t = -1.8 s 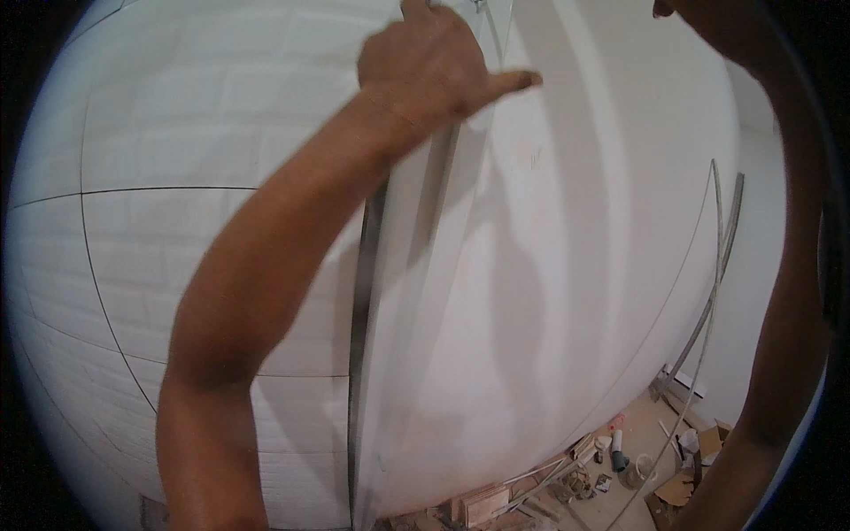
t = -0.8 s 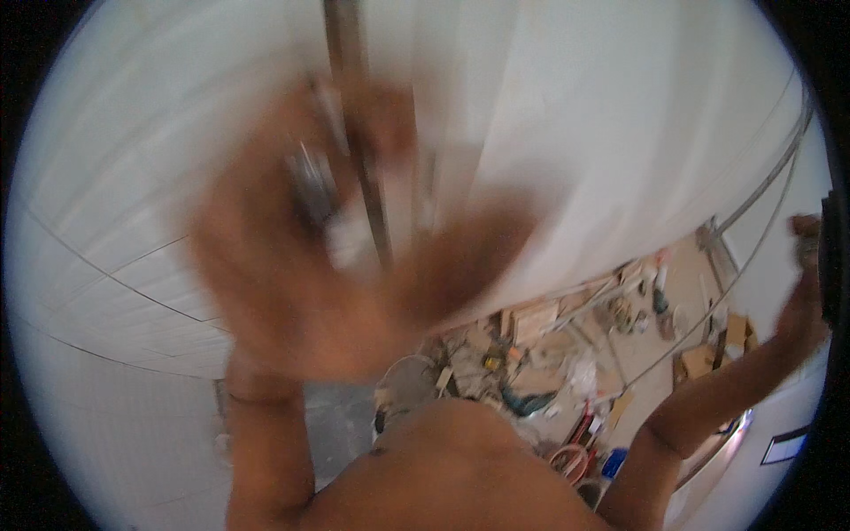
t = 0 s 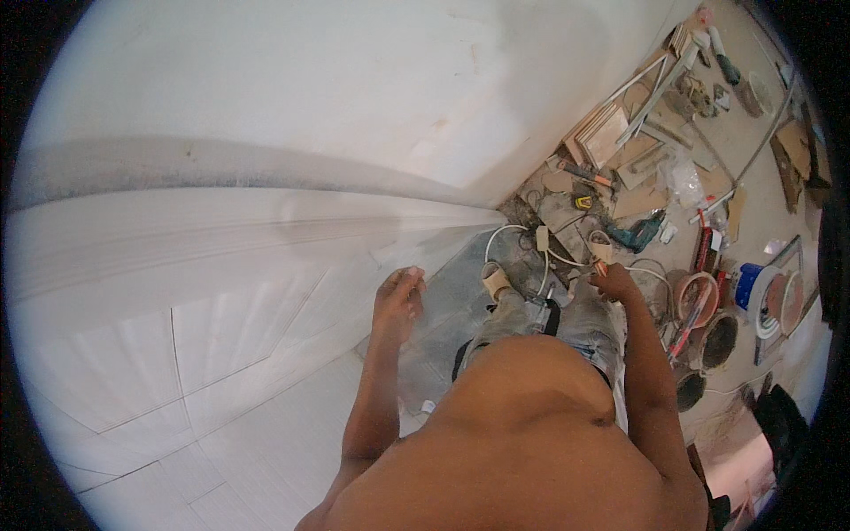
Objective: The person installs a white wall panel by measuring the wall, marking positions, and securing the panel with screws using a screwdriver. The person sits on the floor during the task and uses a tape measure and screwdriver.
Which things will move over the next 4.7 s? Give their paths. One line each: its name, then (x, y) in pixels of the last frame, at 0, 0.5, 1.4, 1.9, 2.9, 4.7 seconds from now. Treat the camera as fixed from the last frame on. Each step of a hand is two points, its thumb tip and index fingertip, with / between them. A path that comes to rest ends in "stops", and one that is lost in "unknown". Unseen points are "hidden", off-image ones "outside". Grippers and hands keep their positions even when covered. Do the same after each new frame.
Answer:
orange-handled screwdriver: (600, 268) (602, 288) (600, 317) (605, 325) (595, 323) hidden
bunch of silver screws: (303, 310) (358, 269) (409, 190) (380, 206) (320, 243) hidden
left hand: (411, 273)/(417, 276) (394, 247)/(377, 249) (463, 195)/(437, 195) (641, 270)/(647, 331) (343, 217)/(340, 234) unknown
right hand: (589, 282)/(605, 288) (592, 303)/(604, 304) (599, 338)/(608, 340) (602, 339)/(612, 346) (594, 339)/(597, 335) (620, 198)/(623, 195)

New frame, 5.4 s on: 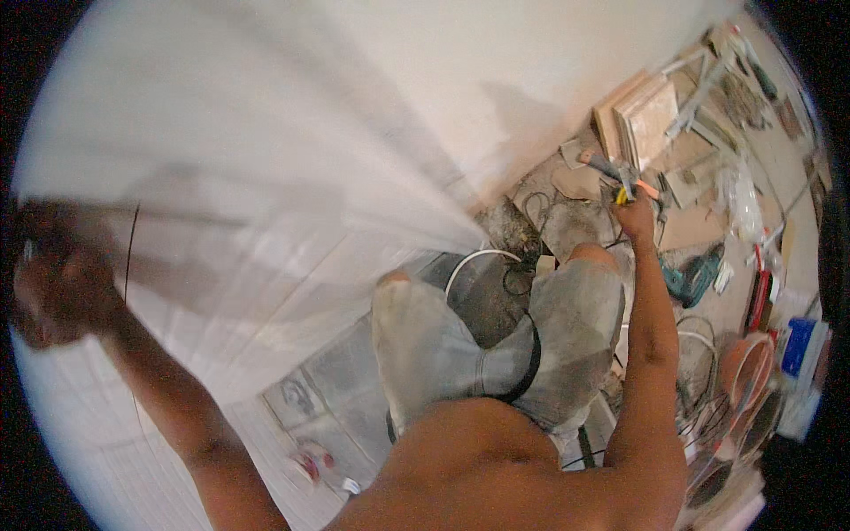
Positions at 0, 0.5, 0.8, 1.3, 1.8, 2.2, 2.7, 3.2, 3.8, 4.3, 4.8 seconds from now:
orange-handled screwdriver: hidden hidden (440, 347) (441, 268) (428, 220) (432, 206) (419, 218) (426, 214) (420, 217) stops
yellow and black tape measure: (623, 195) (439, 354) (393, 394) (342, 389) (319, 360) (338, 332) (350, 319) (359, 313) (365, 305) stops
left hand: (56, 219)/(43, 224) (440, 332)/(434, 314) (428, 362)/(427, 348) (366, 357)/(360, 367) (345, 320)/(334, 331) (357, 296)/(345, 308) (362, 283)/(353, 290) (371, 275)/(372, 285) (374, 268)/(368, 278) stops
right hand: (615, 204)/(631, 185) (463, 362)/(458, 312) (429, 379)/(417, 350) (407, 297)/(419, 285) (405, 231)/(428, 194) (412, 217)/(433, 186) (399, 227)/(421, 199) (405, 221)/(425, 195) (403, 225)/(421, 195) stops

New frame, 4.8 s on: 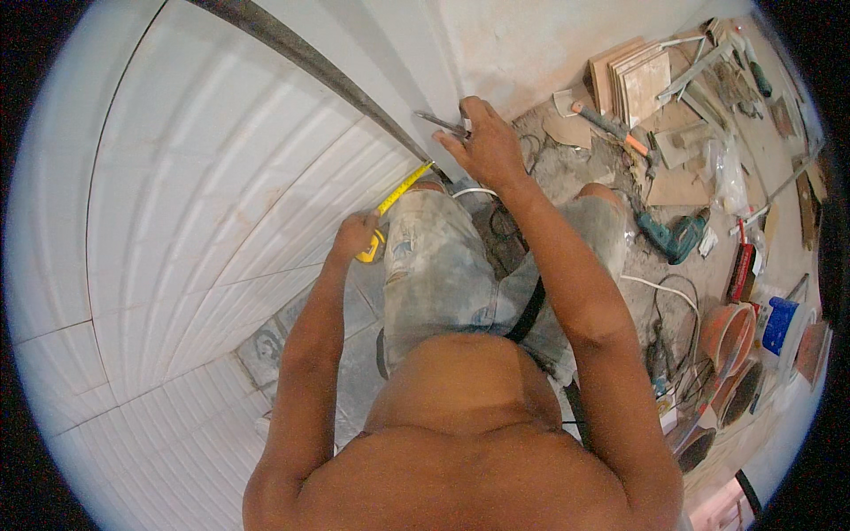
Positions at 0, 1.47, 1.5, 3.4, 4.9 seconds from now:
orange-handled screwdriver: (460, 131) (455, 136) (455, 136) (453, 136) (521, 125)
left hand: (374, 213)/(372, 227) (375, 217)/(370, 232) (376, 217)/(370, 231) (384, 232)/(375, 242) (455, 143)/(454, 142)
right hand: (443, 135)/(464, 109) (437, 140)/(460, 116) (437, 140)/(461, 115) (436, 145)/(461, 119) (516, 128)/(516, 102)

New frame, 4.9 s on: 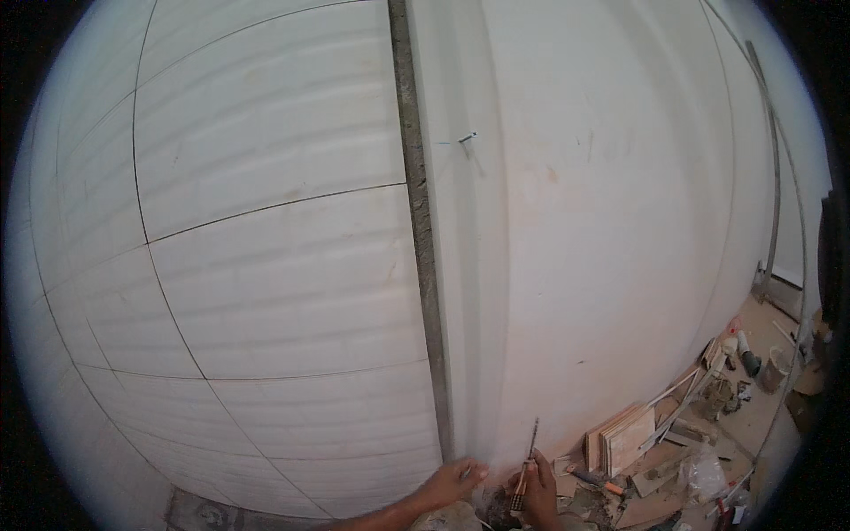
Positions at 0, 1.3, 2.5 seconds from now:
orange-handled screwdriver: (525, 471) (571, 123) (564, 96)
single silver screw: (467, 138) (485, 143) (498, 132)
left hand: (486, 472)/(483, 474) (481, 145)/(472, 136) (484, 145)/(474, 114)
right hand: (521, 472)/(526, 459) (624, 144)/(620, 89) (638, 54)/(626, 22)

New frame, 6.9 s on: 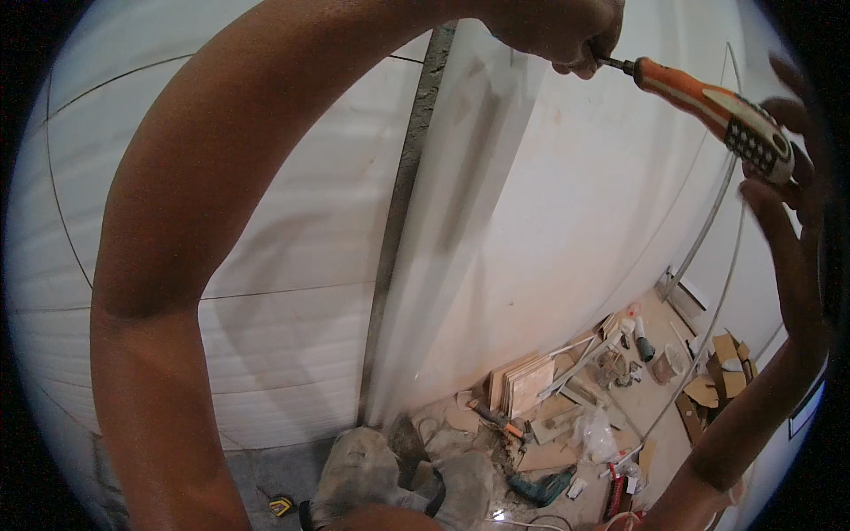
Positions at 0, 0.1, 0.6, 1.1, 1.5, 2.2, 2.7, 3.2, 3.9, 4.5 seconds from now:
orange-handled screwdriver: hidden (674, 86) (676, 79) (662, 67) (667, 73) (669, 72) (667, 64) (665, 78) (665, 73) (645, 51)
left hand: (578, 59)/(566, 58) (574, 59)/(562, 59) (576, 58)/(566, 57) (566, 55)/(554, 53) (571, 62)/(562, 56) (569, 52)/(562, 56) (582, 60)/(565, 55) (567, 60)/(555, 57) (561, 57)/(552, 56) (474, 111)/(465, 68)

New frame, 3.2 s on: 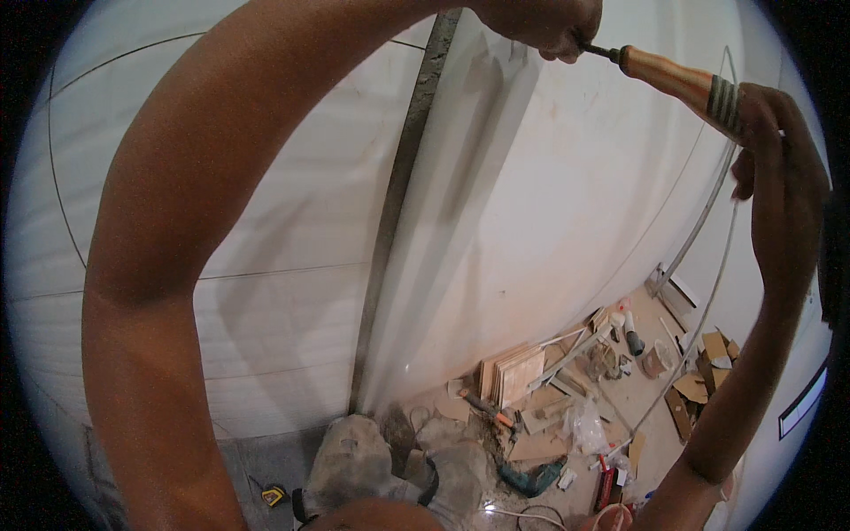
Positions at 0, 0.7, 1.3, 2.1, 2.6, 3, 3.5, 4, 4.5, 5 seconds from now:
orange-handled screwdriver: (657, 72) (657, 67) (639, 46) (639, 56) (650, 60) (538, 322) (428, 454) (393, 458) stops
bunch of silver screws: hidden hidden hidden (387, 452) (382, 475) (372, 474) (361, 443) (351, 435) stops
left hand: (564, 52)/(552, 49) (558, 49)/(549, 48) (474, 96)/(466, 56) (396, 439)/(403, 438) (390, 465)/(393, 463) (384, 461)/(385, 463) (371, 427)/(374, 429) (355, 426)/(362, 425) (356, 421)/(364, 416) (357, 408)/(359, 417)
right hand: (749, 128)/(744, 82) (729, 120)/(720, 61) (720, 99)/(715, 64) (681, 91)/(694, 40) (694, 70)/(707, 52) unknown

